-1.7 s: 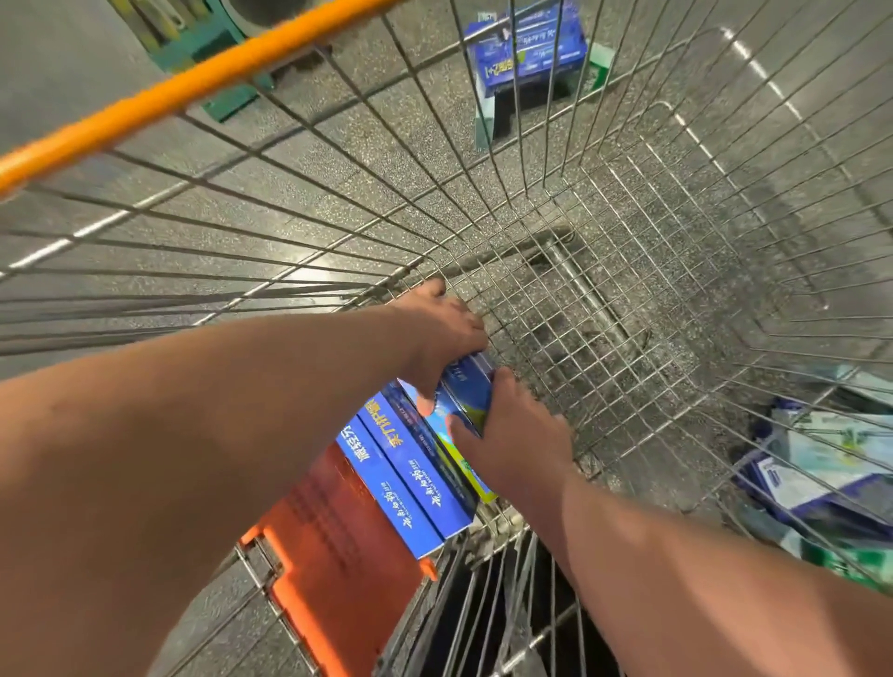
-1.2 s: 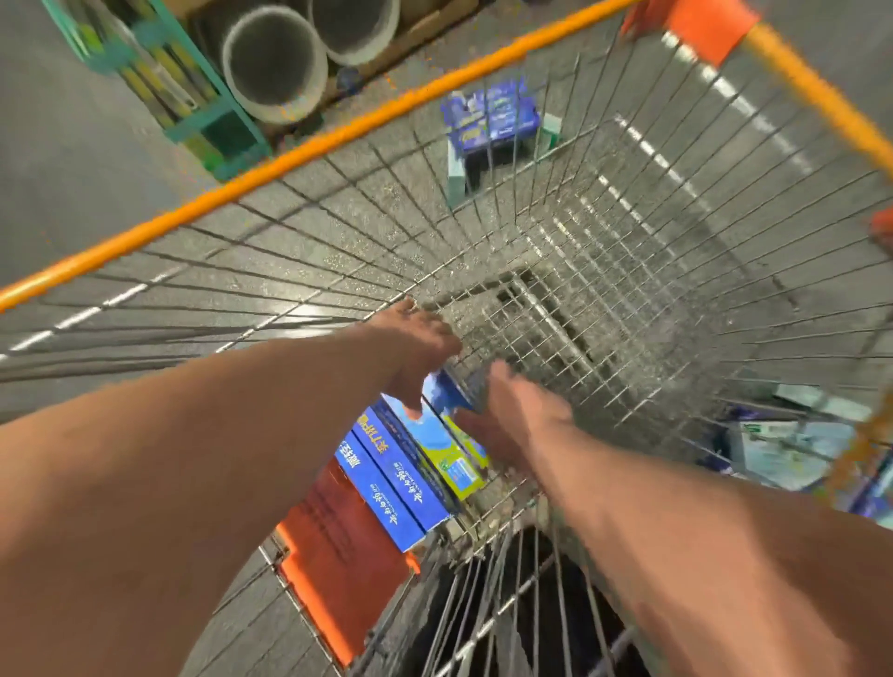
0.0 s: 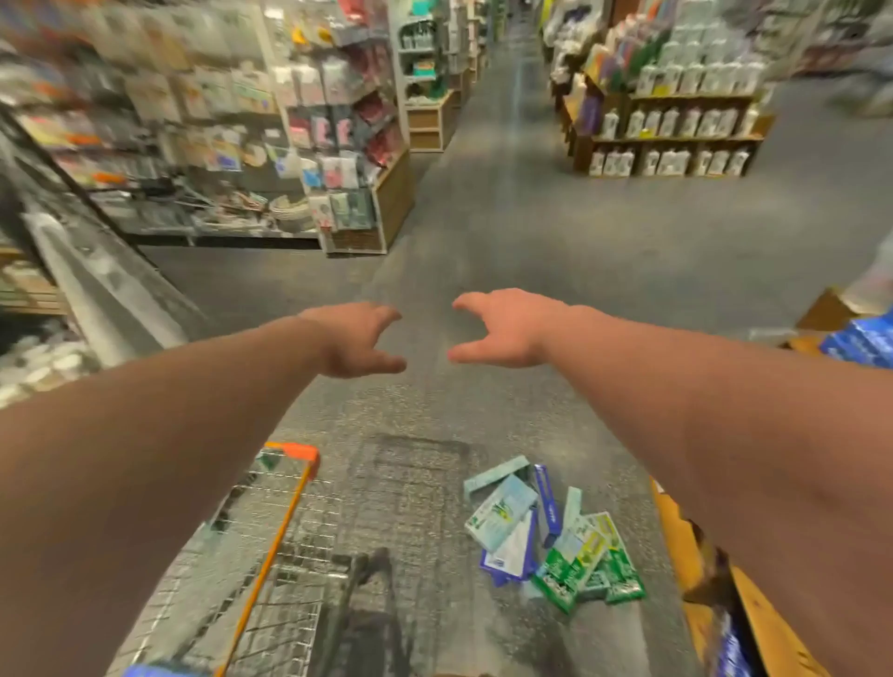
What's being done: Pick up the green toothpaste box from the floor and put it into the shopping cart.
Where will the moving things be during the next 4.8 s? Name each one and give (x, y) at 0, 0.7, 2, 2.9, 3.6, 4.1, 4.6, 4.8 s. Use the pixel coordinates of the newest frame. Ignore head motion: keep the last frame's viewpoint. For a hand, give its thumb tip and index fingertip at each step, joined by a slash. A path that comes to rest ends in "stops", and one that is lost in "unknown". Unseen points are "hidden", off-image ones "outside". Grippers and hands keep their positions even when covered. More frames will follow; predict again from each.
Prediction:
green Darlie toothpaste box: (592, 585) (592, 585) (592, 585) (592, 585) (594, 596) (574, 604) (581, 592) (584, 583)
left hand: (406, 363)/(396, 312) (558, 380)/(547, 351) (606, 574)/(575, 533) (587, 590)/(577, 534) (577, 563)/(564, 556) (575, 552)/(565, 540) (588, 574)/(579, 550) (588, 592)/(576, 552)
right hand: (447, 354)/(457, 301) (599, 380)/(609, 355) (593, 544)/(608, 543) (611, 579)/(603, 591) (599, 572)/(588, 581) (596, 585)/(596, 599) (600, 568)/(600, 576) (599, 565)/(597, 575)

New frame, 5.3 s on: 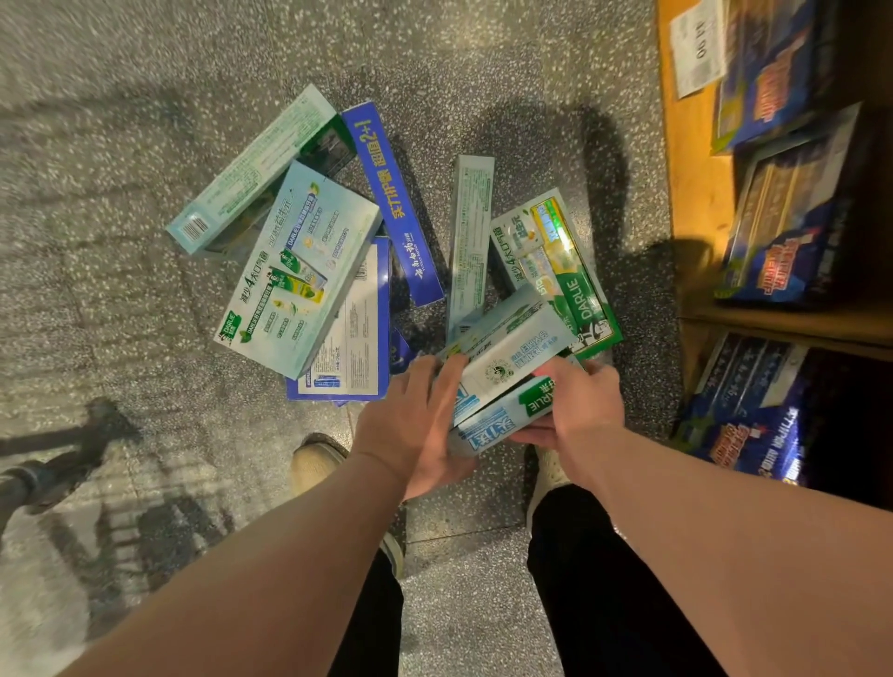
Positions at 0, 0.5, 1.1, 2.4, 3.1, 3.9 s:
green Darlie toothpaste box: (481, 374) (455, 355) (422, 400) hidden hidden hidden
green Darlie toothpaste box: (495, 419) (478, 392) (432, 450) hidden hidden hidden
left hand: (483, 456)/(455, 346) (471, 450)/(425, 352) (435, 491)/(413, 377) unknown
right hand: (534, 368)/(559, 364) (515, 392)/(536, 329) (465, 391)/(429, 340) unknown

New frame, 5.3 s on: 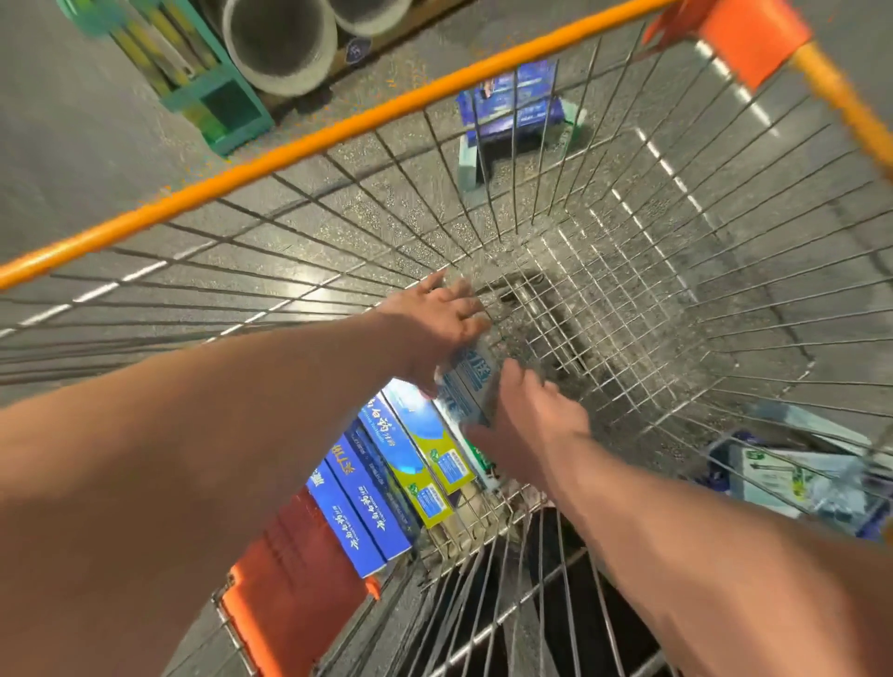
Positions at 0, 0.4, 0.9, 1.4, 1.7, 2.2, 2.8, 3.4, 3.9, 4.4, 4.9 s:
green Darlie toothpaste box: (479, 371) (494, 381) stops
green Darlie toothpaste box: (852, 615) (852, 615) (852, 615) (852, 615) (852, 615) (852, 615) (852, 615) (846, 609) (864, 612) (885, 603) (872, 605)
left hand: (436, 395)/(491, 314) (471, 347)/(497, 246) unknown
right hand: (479, 416)/(510, 381) (581, 389)/(631, 266) unknown

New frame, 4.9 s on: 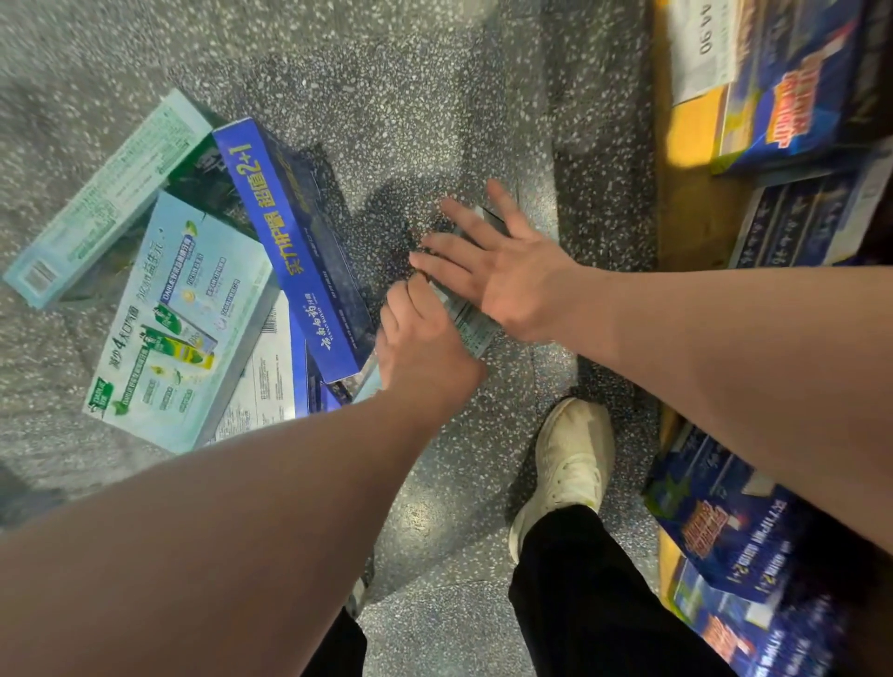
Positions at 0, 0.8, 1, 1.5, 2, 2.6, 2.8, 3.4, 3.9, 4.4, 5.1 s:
pale green toothpaste box: (430, 300) (486, 359) (515, 376) hidden hidden hidden hidden hidden hidden outside hidden
green Darlie toothpaste box: (467, 321) (511, 397) (550, 445) hidden hidden hidden hidden hidden hidden outside hidden
left hand: (488, 364)/(412, 277) (497, 434)/(453, 340) (508, 503)/(470, 335) unknown
right hand: (503, 302)/(416, 246) (552, 380)/(496, 315) (634, 456)/(552, 311) unknown

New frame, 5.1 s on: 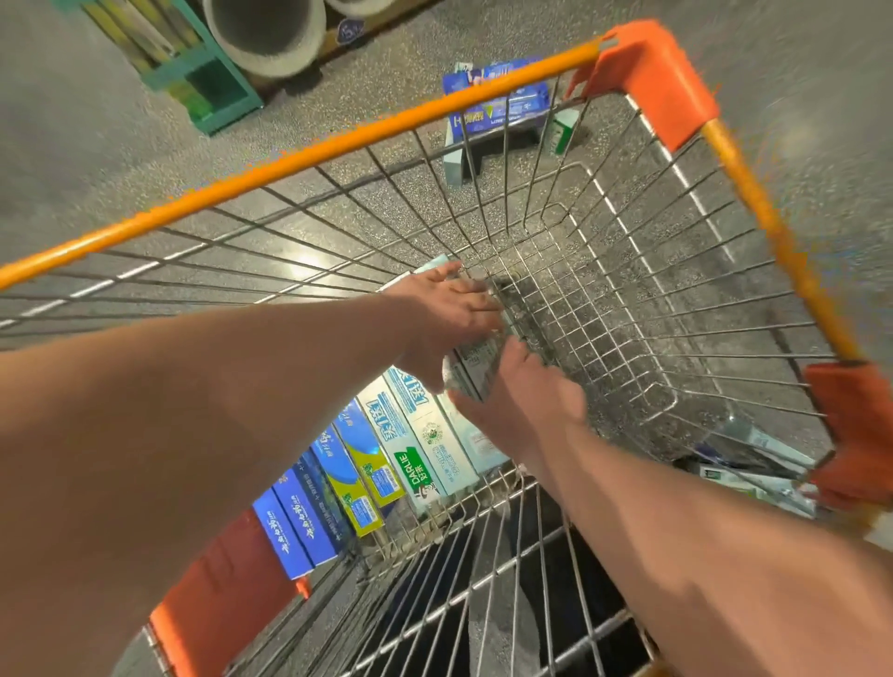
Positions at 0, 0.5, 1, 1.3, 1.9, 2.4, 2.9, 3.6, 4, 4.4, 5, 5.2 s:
pale green toothpaste box: (488, 360) (498, 395) stops
green Darlie toothpaste box: (460, 391) (459, 416) stops
pale blue-green toothpaste box: (754, 486) (754, 486) (754, 486) (754, 486) (754, 486) (754, 486) (754, 486) (765, 506) (766, 499) (773, 483) stops
left hand: (448, 387)/(504, 312) (535, 472)/(546, 248) unknown
right hand: (461, 383)/(516, 362) (604, 446)/(669, 322) unknown

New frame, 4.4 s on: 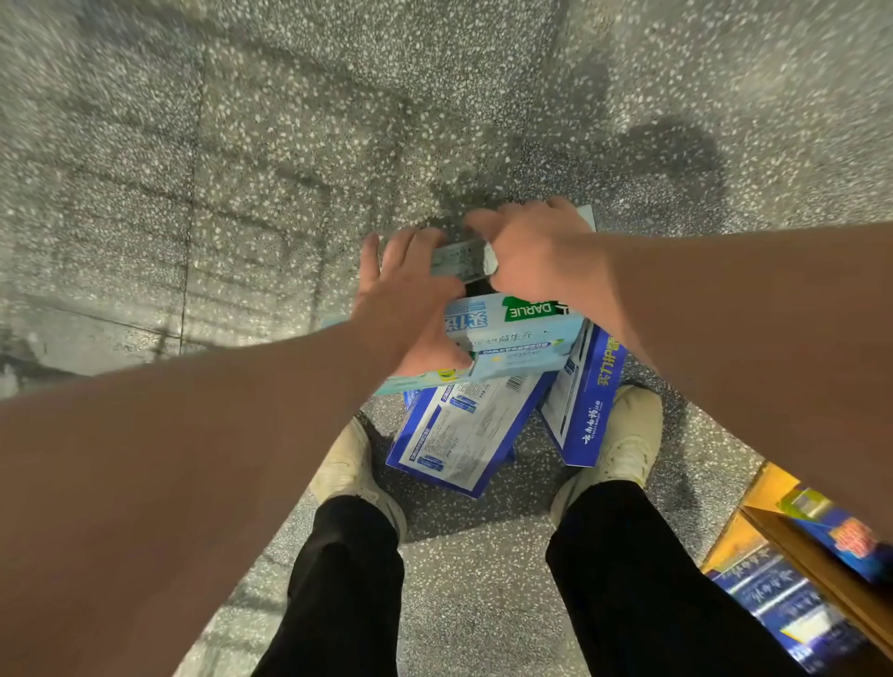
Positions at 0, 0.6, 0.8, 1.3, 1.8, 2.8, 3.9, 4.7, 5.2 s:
pale blue-green toothpaste box: (458, 339) (455, 342) (455, 337) (450, 329) (449, 299) hidden hidden hidden hidden
pale green toothpaste box: (467, 258) (466, 251) (464, 249) (452, 253) (443, 215) hidden hidden hidden hidden
left hand: (476, 361)/(463, 303) (466, 359)/(452, 302) (466, 351)/(448, 302) (458, 351)/(444, 294) (422, 346)/(448, 247) unknown
right hand: (504, 269)/(475, 231) (468, 340)/(481, 292) (492, 353)/(483, 292) (492, 350)/(484, 294) (515, 322)/(445, 231) unknown

